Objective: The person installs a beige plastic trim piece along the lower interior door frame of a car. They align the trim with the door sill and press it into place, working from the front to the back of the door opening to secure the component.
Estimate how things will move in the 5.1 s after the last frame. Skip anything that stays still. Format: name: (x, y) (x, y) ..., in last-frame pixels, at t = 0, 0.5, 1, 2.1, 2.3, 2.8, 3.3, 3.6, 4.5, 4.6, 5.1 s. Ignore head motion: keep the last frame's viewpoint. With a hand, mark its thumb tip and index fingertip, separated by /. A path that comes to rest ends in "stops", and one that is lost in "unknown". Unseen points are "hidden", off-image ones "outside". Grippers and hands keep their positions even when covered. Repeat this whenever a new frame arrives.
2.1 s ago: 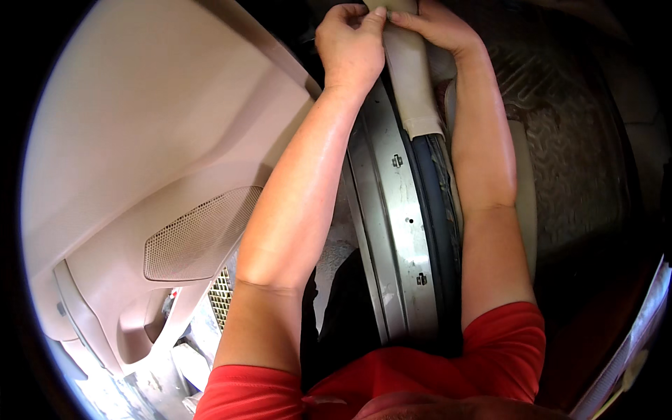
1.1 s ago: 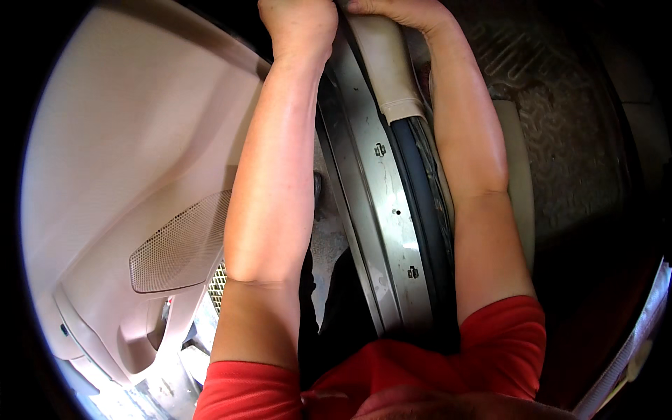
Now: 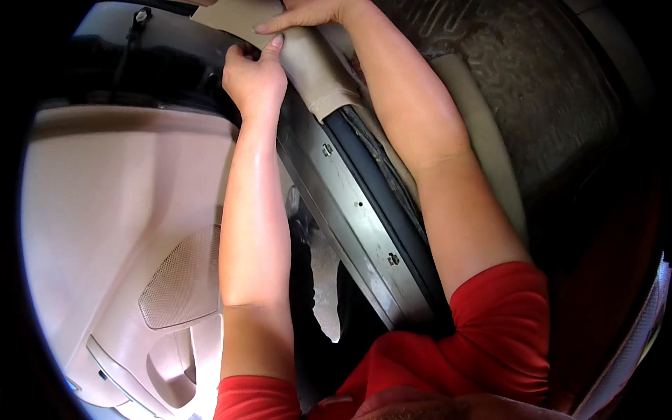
beige plastic trim piece: (299, 50) (300, 64) (305, 62) (297, 59) (295, 60) (297, 56) (292, 56) (301, 53) (290, 75) (292, 75) (294, 70)
left hand: (275, 44)/(252, 54) (264, 42)/(251, 53) (301, 99)/(309, 98) (326, 96)/(322, 100) (323, 96)/(322, 98) (291, 74)/(285, 66) (305, 71)/(289, 68) (301, 67)/(283, 67) (316, 89)/(307, 98) (316, 88)/(306, 99) (316, 83)/(314, 93)
right hand: (259, 40)/(263, 14) (237, 27)/outside (247, 17)/outside (237, 34)/outside (234, 36)/outside (242, 32)/outside (234, 31)/outside (254, 35)/outside (224, 39)/outside (223, 36)/outside (219, 31)/outside

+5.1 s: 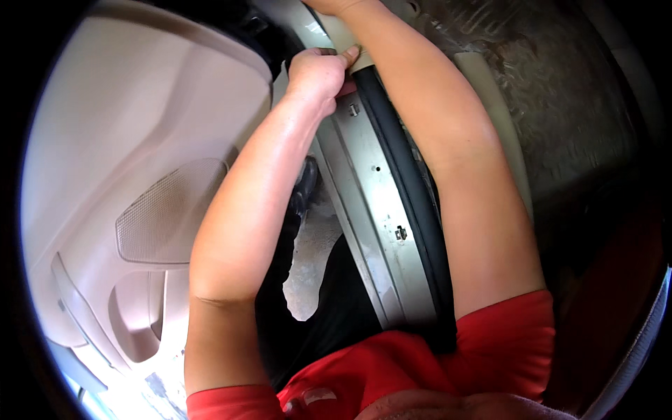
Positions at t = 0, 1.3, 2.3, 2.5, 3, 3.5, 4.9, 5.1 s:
beige plastic trim piece: (338, 31) (354, 31) (339, 33) (339, 34) (337, 33) (337, 18) outside outside
left hand: (356, 49)/(352, 59) (333, 6)/(317, 12) outside outside outside outside outside outside
right hand: outside outside outside outside outside outside (280, 13)/outside (273, 16)/outside

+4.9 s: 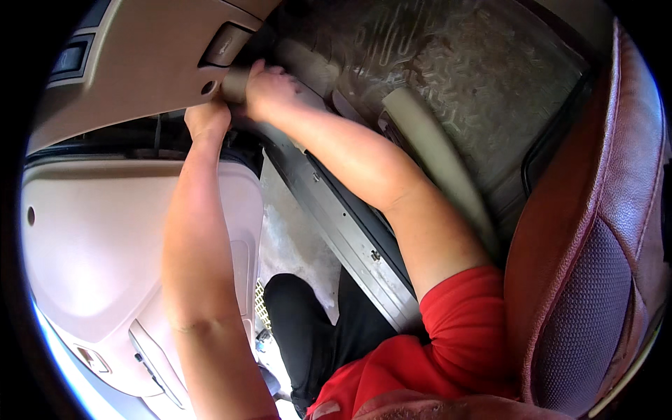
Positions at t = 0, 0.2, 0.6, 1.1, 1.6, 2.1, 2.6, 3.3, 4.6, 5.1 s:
beige plastic trim piece: (237, 86) (235, 85) (299, 106) (288, 76) (286, 68) (280, 65) (287, 71) (287, 71) (288, 75) (284, 81)
left hand: (221, 79)/(212, 76) (223, 81)/(214, 88) (222, 53)/(223, 62) (235, 52)/(239, 46) (328, 145)/(328, 129) (371, 152)/(330, 125) (376, 145)/(349, 120) (356, 138)/(333, 120) (290, 85)/(297, 96) (291, 82)/(288, 88)
right hand: (250, 106)/(273, 64) (246, 109)/(256, 70) (242, 81)/(242, 34) (285, 100)/(314, 51) (288, 106)/(323, 63) (278, 102)/(319, 57) (261, 134)/(293, 87) outside (376, 221)/(382, 188) (375, 216)/(383, 187)

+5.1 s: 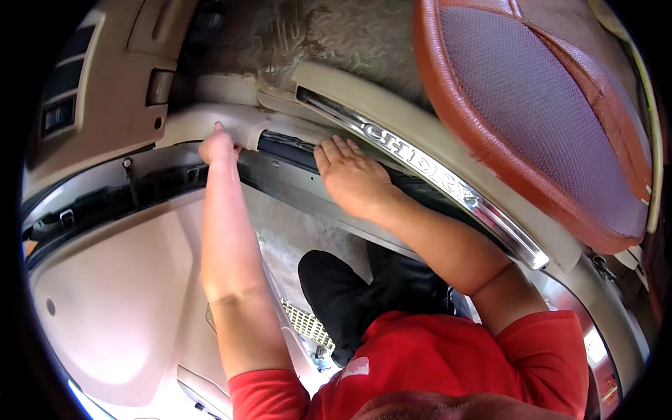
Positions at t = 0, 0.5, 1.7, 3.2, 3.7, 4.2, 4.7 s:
left hand: (218, 120)/(220, 128) (230, 108)/(233, 119) (224, 118)/(230, 128) (218, 129)/(219, 145) stops
right hand: (332, 170)/(325, 145) (333, 161)/(332, 133) (269, 90)/(256, 91) (265, 112)/(256, 114) stops

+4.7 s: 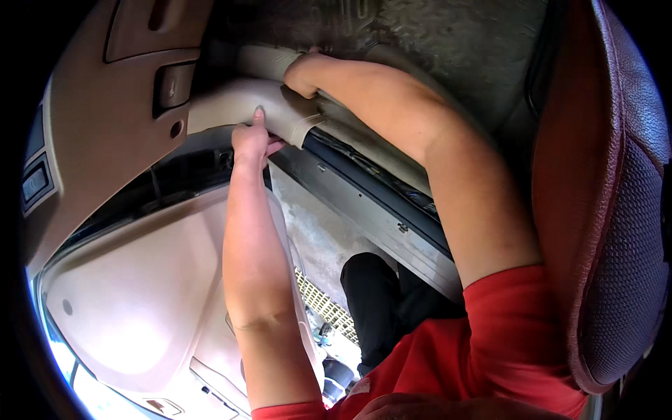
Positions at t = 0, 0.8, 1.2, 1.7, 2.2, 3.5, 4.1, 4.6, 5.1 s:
beige plastic trim piece: (250, 101) (254, 99) (252, 101) (252, 99) (254, 96) (257, 85) (256, 90) (229, 110) (264, 103)
left hand: (260, 106)/(264, 119) (263, 107)/(266, 117) (262, 109)/(265, 120) (262, 108)/(266, 119) (267, 103)/(269, 113) (285, 81)/(281, 91) (284, 86)/(276, 96) (259, 92)/(222, 109) (206, 80)/(204, 94)
right hand: (316, 92)/(306, 87) (319, 93)/(309, 87) (318, 94)/(307, 87) (318, 93)/(306, 87) (316, 86)/(310, 82) (274, 148)/(255, 101) (371, 181)/(380, 152) stops

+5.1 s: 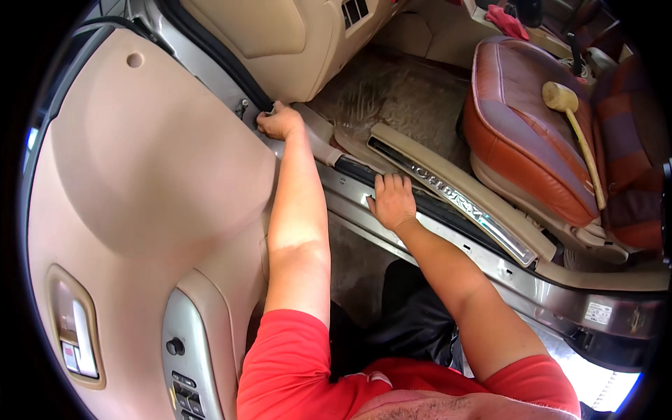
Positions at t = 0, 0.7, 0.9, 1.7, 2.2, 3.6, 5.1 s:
beige plastic trim piece: (311, 134) (300, 133) (304, 132) (296, 133) (295, 134) (304, 129) (304, 129)
left hand: (277, 103)/(264, 114) (274, 105)/(265, 120) (277, 106)/(266, 119) (272, 107)/(262, 118) (273, 113)/(272, 128) (355, 183)/(345, 172) (347, 175)/(339, 169)
right hand: (370, 197)/(380, 176) (369, 200)/(377, 177) (370, 199)/(378, 176) (371, 195)/(375, 179) (372, 195)/(377, 181) (376, 390)/(362, 384) (414, 211)/(422, 193)

